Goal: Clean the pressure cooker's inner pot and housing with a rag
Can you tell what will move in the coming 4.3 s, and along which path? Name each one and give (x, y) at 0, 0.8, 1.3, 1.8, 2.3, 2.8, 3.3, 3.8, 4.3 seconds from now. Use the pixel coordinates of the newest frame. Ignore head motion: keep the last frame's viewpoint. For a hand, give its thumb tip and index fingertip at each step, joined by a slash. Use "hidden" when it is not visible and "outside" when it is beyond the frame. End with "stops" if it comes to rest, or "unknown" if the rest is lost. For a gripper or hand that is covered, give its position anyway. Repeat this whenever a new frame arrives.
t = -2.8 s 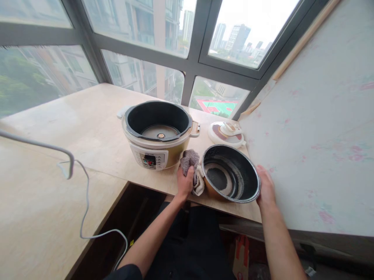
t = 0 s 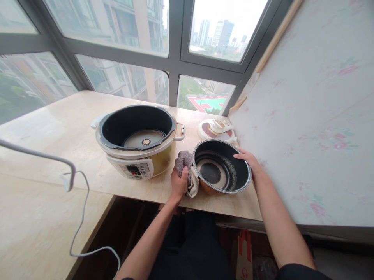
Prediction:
black-lined gold inner pot: (221, 167) (230, 168) (237, 166) (240, 168) stops
gray-purple and cream rag: (187, 170) (201, 179) (211, 180) (194, 179) (169, 186) (76, 96) (140, 118) (145, 134) (141, 142)
left hand: (185, 167)/(186, 165) (199, 174)/(199, 172) (210, 175)/(209, 174) (190, 172)/(191, 175) (158, 176)/(165, 175) (63, 81)/(74, 98) (144, 116)/(145, 112) (149, 132)/(152, 131) (145, 153)/(153, 153)
right hand: (234, 156)/(230, 148) (250, 181)/(262, 172) (265, 179)/(266, 171) (264, 190)/(269, 180) (220, 189)/(217, 179) (183, 171)/(180, 162) (169, 125)/(172, 116) (169, 128)/(162, 126) (169, 128)/(162, 127)

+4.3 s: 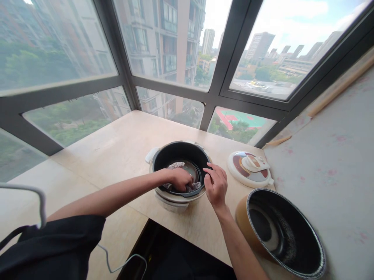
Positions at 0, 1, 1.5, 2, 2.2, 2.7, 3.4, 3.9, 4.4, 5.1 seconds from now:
gray-purple and cream rag: (180, 176) (183, 161) (185, 165) (187, 170) (188, 172) (178, 158) (182, 175) (200, 165) (188, 153) (165, 162)
left hand: (182, 188)/(189, 189) (184, 165)/(187, 164) unknown
right hand: (209, 174)/(202, 170) (209, 174)/(202, 171) (209, 174)/(202, 171) (209, 174)/(202, 171) (209, 174)/(202, 171) (209, 174)/(202, 171) (208, 174)/(202, 172) (210, 173)/(210, 163) (209, 174)/(209, 164) (209, 175)/(209, 166)

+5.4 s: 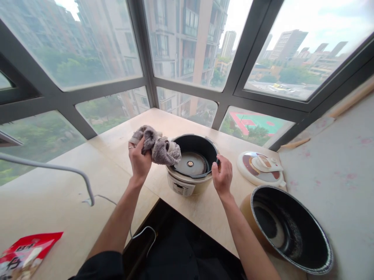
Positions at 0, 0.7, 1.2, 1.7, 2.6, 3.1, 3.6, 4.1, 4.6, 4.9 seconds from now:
gray-purple and cream rag: (157, 146) (162, 153) (153, 154) (146, 159) (152, 149) (152, 148) (158, 164) (163, 180) (204, 222) (166, 199)
left hand: (149, 145)/(149, 134) (169, 162)/(161, 154) (155, 161)/(145, 149) (145, 164)/(135, 154) (155, 155)/(141, 144) (164, 154)/(146, 143) unknown

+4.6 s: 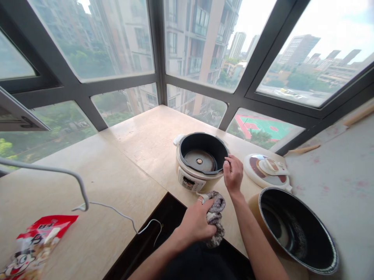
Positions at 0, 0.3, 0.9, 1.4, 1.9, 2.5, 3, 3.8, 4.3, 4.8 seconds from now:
gray-purple and cream rag: (214, 216) (179, 192) (167, 165) (165, 158) (175, 165) (178, 176) (189, 197) (172, 168) (175, 181) hidden
left hand: (213, 228)/(216, 199) (176, 200)/(176, 176) (167, 166)/(176, 149) (163, 163)/(178, 152) (166, 174)/(180, 162) (171, 187)/(191, 175) (178, 203)/(197, 185) (173, 167)/(174, 151) (176, 181)/(168, 167) unknown

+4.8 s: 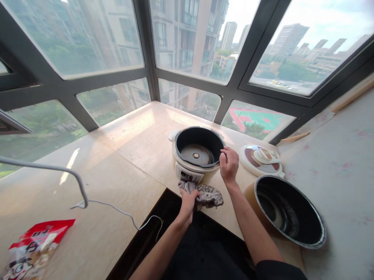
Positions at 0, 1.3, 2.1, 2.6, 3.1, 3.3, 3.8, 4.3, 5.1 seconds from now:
gray-purple and cream rag: hidden (229, 188) (222, 170) (217, 173) (220, 173) (218, 177) (211, 186) (207, 186) (198, 196)
right hand: (223, 153)/(220, 152) (227, 185)/(233, 173) (221, 167)/(228, 162) (220, 170)/(226, 165) (231, 163)/(231, 160) (231, 168)/(229, 165) (210, 188)/(214, 177) (212, 187)/(213, 177) (202, 197)/(196, 185)

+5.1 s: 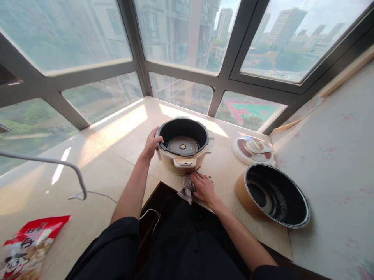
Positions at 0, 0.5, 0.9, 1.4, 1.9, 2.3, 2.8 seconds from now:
gray-purple and cream rag: (191, 187) (205, 176) (209, 170) (213, 154) (205, 169) (203, 173) (204, 170)
left hand: (162, 139)/(163, 128) (162, 139)/(162, 127) (162, 136)/(167, 125) (160, 131)/(168, 123) (152, 136)/(145, 132) (171, 153)/(150, 154) (170, 150)/(154, 152)
right hand: (195, 188)/(189, 178) (209, 178)/(204, 168) (205, 167)/(216, 162) (211, 148)/(214, 144) (204, 166)/(210, 160) stops

